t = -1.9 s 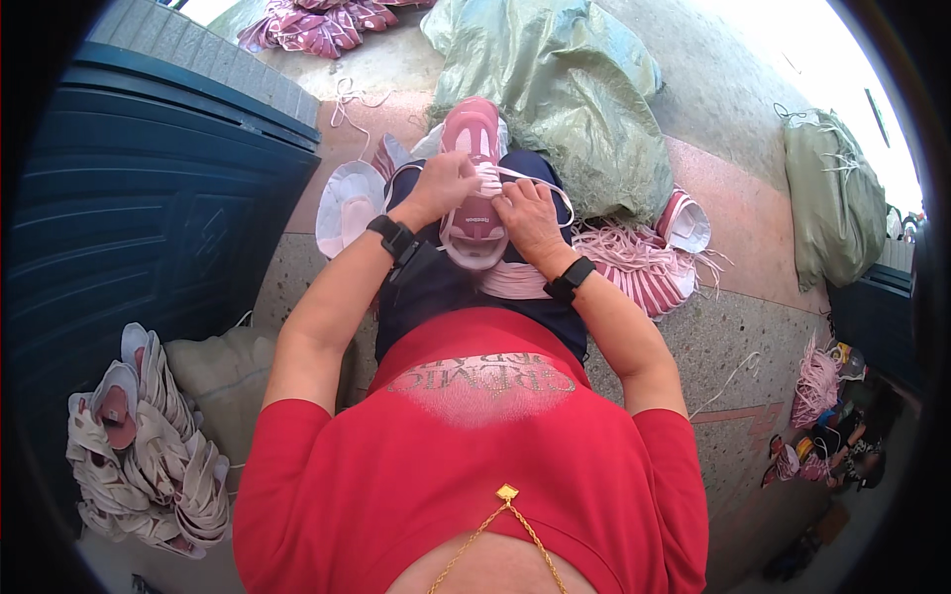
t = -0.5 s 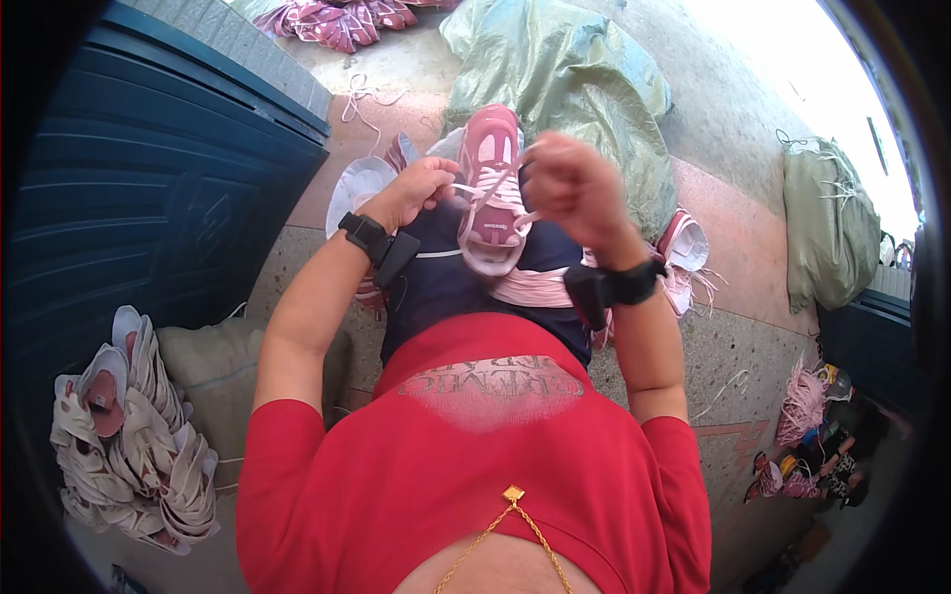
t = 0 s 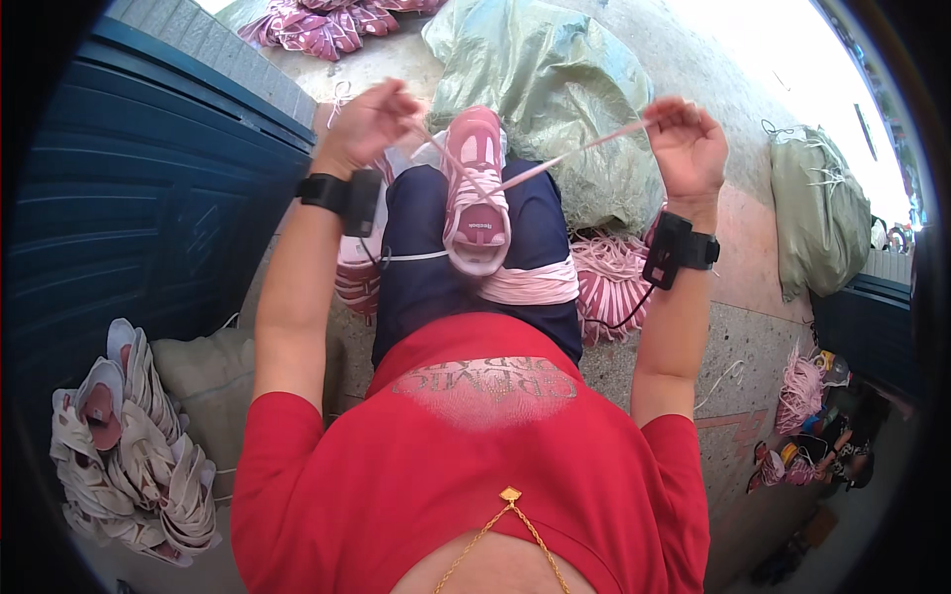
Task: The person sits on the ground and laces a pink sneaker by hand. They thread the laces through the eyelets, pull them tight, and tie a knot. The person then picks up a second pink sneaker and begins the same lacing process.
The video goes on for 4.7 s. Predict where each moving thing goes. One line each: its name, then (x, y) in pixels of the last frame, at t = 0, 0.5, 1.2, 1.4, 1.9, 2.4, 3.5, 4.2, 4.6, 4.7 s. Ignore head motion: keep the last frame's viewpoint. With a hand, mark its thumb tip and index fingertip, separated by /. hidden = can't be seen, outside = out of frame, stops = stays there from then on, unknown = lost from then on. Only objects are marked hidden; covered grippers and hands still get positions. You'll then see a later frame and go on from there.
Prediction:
pink sneaker upper: (475, 190) (480, 191) (475, 191) (471, 190) (469, 191) (473, 189) (472, 180) (472, 179) (445, 173) (445, 173)
pink sneaker upper: (364, 223) (364, 223) (364, 223) (364, 223) (364, 223) (364, 223) (364, 223) (364, 223) (364, 223) (304, 198)
left hand: (391, 91)/(403, 98) (377, 148)/(374, 163) (395, 179)/(392, 172) (439, 215)/(435, 208) (448, 218)/(443, 217) (445, 225)/(442, 209) (469, 216)/(468, 211) (474, 129)/(472, 129) (327, 223)/(317, 219) (333, 231)/(326, 230)
right hand: (691, 106)/(681, 110) (523, 220)/(524, 224) (512, 222)/(509, 216) (511, 221)/(510, 217) (506, 217)/(507, 215) (514, 218)/(520, 216) (511, 179)/(513, 172) (497, 129)/(500, 119) (614, 238)/(615, 235) (618, 248)/(618, 246)

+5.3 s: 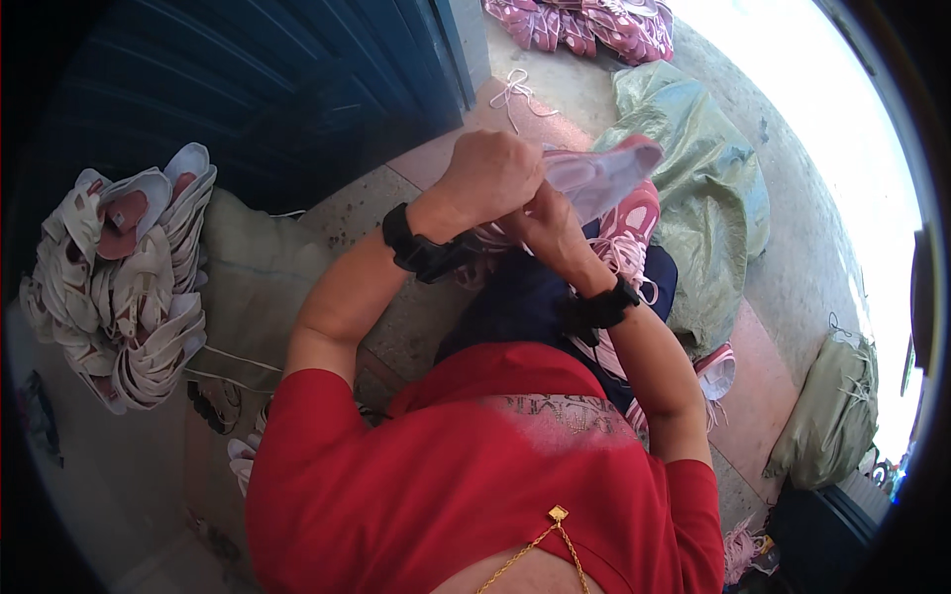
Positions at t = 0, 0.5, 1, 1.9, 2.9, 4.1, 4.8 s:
pink sneaker upper: (582, 178) (576, 216) (649, 279) (650, 261) (636, 267) (636, 248) (638, 250)
pale pink shoelace: hidden hidden hidden hidden hidden (657, 320) (629, 263)
left hand: (532, 156)/(518, 158) (500, 235)/(500, 231) (580, 313)/(607, 301) (589, 313)/(609, 299) (596, 273)/(593, 266) (643, 305)/(638, 302) (635, 252)/(627, 256)
right hand: (515, 212)/(524, 197) (590, 263)/(587, 255) (662, 319)/(656, 300) (634, 283)/(650, 268) (668, 312)/(668, 304) (676, 339)/(671, 340) (631, 269)/(624, 261)

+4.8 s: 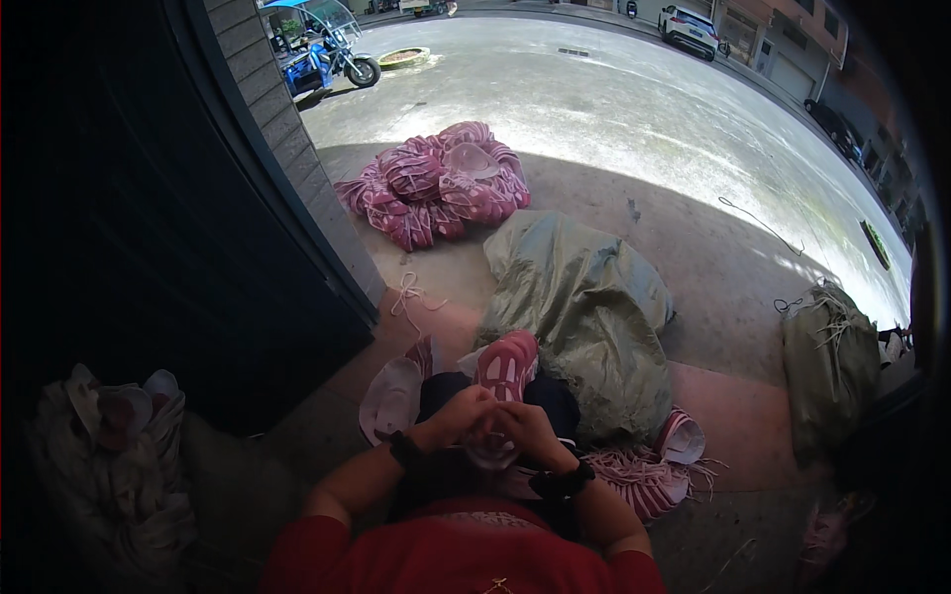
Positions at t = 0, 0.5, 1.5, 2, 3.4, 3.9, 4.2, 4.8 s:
pale pink shoelace: (498, 407) (506, 383) (502, 377) (499, 389) (516, 397) (514, 388) stops
left hand: (496, 397)/(495, 402) (496, 382)/(500, 370) (491, 385)/(502, 363) (356, 321)/(354, 321) (508, 392)/(509, 399) (508, 384)/(510, 388) (507, 383)/(509, 389) (507, 384)/(502, 380)
right hand: (499, 410)/(495, 407) (516, 385)/(518, 386) (500, 387)/(500, 384) (553, 410)/(558, 406) (533, 400)/(529, 400) (524, 390)/(525, 395) (518, 384)/(519, 386) (511, 401)/(519, 391)

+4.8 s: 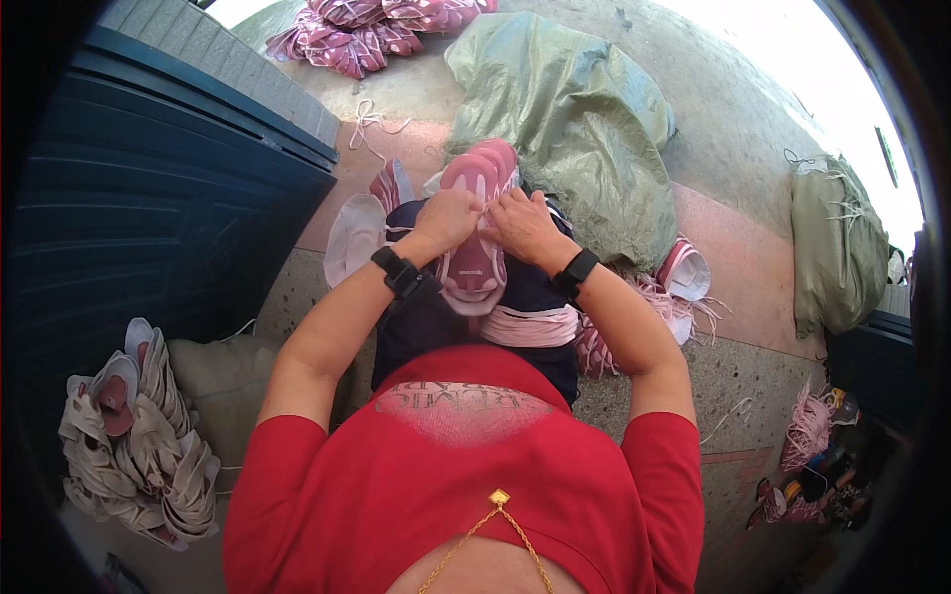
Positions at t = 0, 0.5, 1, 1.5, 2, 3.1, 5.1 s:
pale pink shoelace: (481, 215) (495, 217) (479, 219) (456, 217) (467, 190) (474, 212) (468, 208)
left hand: (480, 209)/(474, 204) (490, 226)/(485, 222) (422, 227)/(429, 221) (444, 230)/(444, 236) (449, 207)/(445, 209) (452, 226)/(451, 218) (437, 211)/(444, 209)
right hand: (488, 229)/(498, 215) (501, 227)/(503, 223) (437, 298)/(432, 284) (455, 218)/(468, 215) (483, 189)/(490, 205) (460, 222)/(472, 228) (439, 215)/(438, 228)

